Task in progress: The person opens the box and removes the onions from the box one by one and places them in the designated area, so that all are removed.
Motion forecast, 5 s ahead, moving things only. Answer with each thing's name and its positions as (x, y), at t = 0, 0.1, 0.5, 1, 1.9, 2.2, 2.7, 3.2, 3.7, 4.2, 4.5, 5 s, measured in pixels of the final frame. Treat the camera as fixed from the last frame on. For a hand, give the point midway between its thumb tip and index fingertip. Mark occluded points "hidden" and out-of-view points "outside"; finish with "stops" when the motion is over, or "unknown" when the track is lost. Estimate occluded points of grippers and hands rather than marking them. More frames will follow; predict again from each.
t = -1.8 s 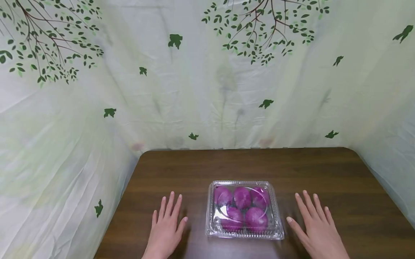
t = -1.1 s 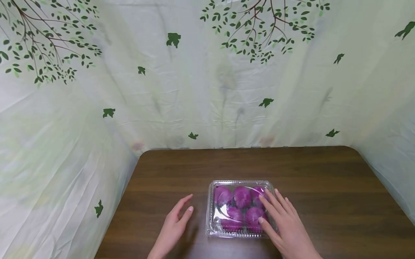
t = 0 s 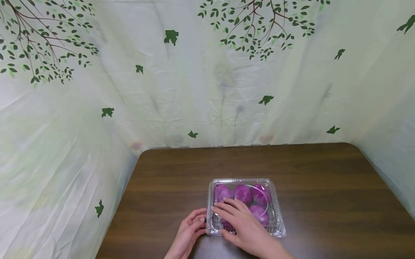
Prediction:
left hand: (200, 214) (202, 216) (203, 220) (202, 222) (203, 222) (203, 221) (203, 220) (202, 219) (204, 219) stops
right hand: (209, 220) (207, 221) (203, 227) (202, 229) (206, 233) (205, 232) (204, 231) (204, 229) (204, 227) (210, 220) (225, 220) (252, 214)

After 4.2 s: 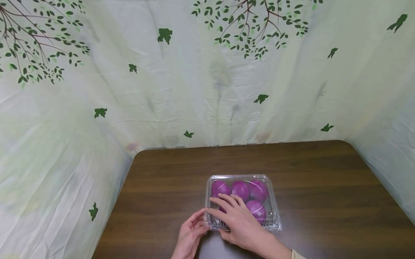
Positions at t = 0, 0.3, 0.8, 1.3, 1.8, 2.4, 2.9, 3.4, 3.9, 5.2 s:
left hand: (203, 218) (203, 218) (203, 218) (205, 217) (206, 210) (206, 206) (209, 202) (209, 204) stops
right hand: (207, 221) (222, 219) (248, 213) (250, 214) (250, 214) (248, 213) (247, 211) (251, 210) (251, 210) (263, 169)

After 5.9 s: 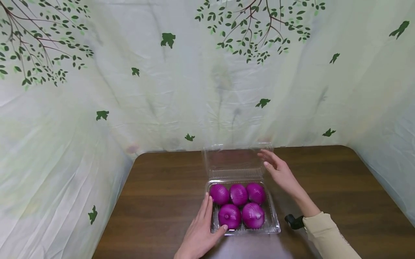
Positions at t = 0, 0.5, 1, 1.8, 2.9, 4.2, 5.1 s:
right hand: (256, 157) (256, 157) (254, 162) (256, 170) (247, 192) stops

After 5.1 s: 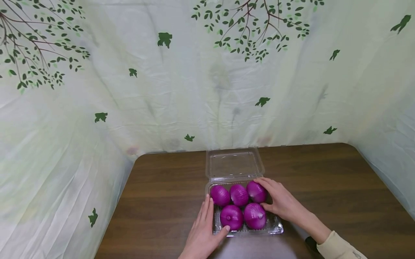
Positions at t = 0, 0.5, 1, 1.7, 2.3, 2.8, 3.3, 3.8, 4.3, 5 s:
purple onion: (257, 191) (258, 189) (264, 190) (277, 192) (284, 195) (292, 193) stops
right hand: (251, 192) (252, 191) (256, 191) (265, 194) (270, 194) (280, 193) (282, 189) (279, 188) (280, 186) (263, 194)

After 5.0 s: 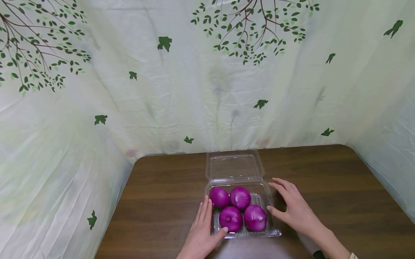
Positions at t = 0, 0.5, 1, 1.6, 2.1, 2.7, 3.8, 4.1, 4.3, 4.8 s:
large purple onion: (255, 218) (255, 218) (255, 218) (255, 218) (255, 217) (257, 213) (265, 199) (266, 198) (268, 197) (274, 189)
right hand: (262, 196) (250, 206) (246, 214) (243, 216) (243, 216) (244, 212) (254, 201) (253, 199) (254, 197) (264, 184)

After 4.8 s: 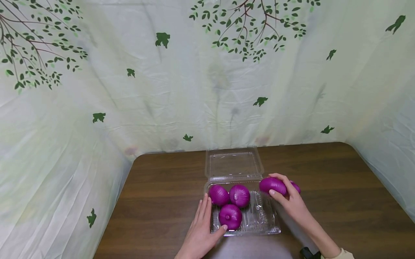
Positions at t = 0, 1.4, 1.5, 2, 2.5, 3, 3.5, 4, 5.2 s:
large purple onion: (273, 187) (293, 195) (295, 195) (308, 190) (319, 190) (317, 190) (311, 190) stops
right hand: (263, 183) (280, 193) (282, 193) (296, 187) (308, 187) (306, 186) (302, 187) (302, 186) (259, 193)

